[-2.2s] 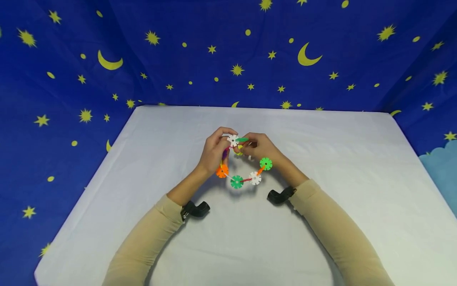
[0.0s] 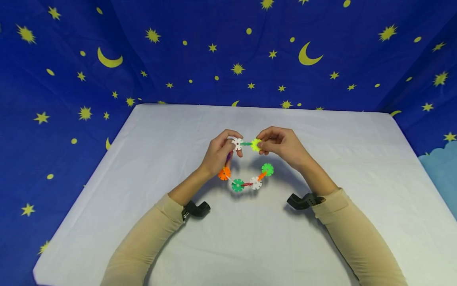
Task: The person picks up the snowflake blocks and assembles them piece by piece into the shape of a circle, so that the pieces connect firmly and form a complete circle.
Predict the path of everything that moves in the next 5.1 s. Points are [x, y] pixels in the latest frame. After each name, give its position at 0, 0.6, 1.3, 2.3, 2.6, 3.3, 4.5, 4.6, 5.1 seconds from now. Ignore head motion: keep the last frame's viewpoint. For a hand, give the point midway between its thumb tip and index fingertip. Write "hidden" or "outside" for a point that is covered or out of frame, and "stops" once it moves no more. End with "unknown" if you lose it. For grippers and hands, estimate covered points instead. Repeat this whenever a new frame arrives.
yellow snowflake block: [256, 145] [255, 150] [253, 149] [247, 141] [245, 140] stops
pink snowflake block: hidden hidden hidden hidden hidden hidden [240, 148] [242, 148] [254, 139]
left hand: [235, 141] [240, 143] [244, 145] [243, 142] [239, 141] [237, 141] [239, 140] [239, 139] [240, 134]
right hand: [257, 142] [256, 148] [254, 146] [254, 138] [247, 137] [237, 139] [239, 143] [241, 144] [254, 140]

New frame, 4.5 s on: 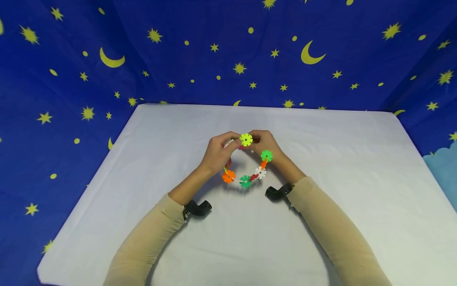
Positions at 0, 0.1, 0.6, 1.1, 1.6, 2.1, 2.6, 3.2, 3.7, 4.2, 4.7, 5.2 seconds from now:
pink snowflake block: [242, 148] [244, 148] [256, 138] [256, 142] [256, 144] [255, 144] [255, 145] [255, 147] [256, 145] [253, 139] [251, 136] [253, 140]
left hand: [241, 140] [241, 139] [242, 134] [242, 135] [242, 136] [242, 136] [243, 138] [245, 141] [246, 138] [240, 133] [238, 130] [241, 133]
right hand: [241, 143] [243, 143] [256, 140] [257, 145] [257, 147] [254, 147] [254, 148] [254, 151] [254, 148] [266, 139] [265, 149] [262, 146]

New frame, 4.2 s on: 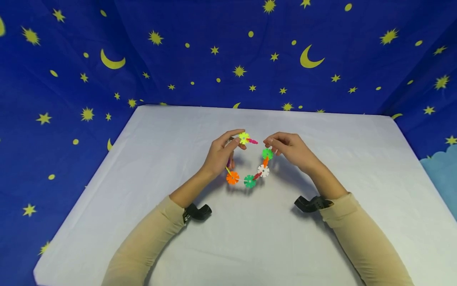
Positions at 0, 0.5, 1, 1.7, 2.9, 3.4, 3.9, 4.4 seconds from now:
ring of multicolored snowflake blocks: [248, 160] [246, 158] [247, 159] [246, 160] [246, 163] [248, 161] [255, 159] [258, 162]
yellow snowflake block: [244, 138] [241, 135] [244, 138] [245, 140] [246, 142] [252, 140] [257, 140] [258, 144]
pink snowflake block: [253, 141] [251, 138] [253, 142] [254, 144] [255, 147] [260, 145] [265, 145] [266, 148]
left hand: [240, 134] [238, 132] [241, 135] [240, 137] [243, 140] [238, 136] [239, 142] [242, 149]
right hand: [265, 141] [264, 151] [261, 148] [261, 150] [260, 153] [267, 152] [272, 151] [272, 152]

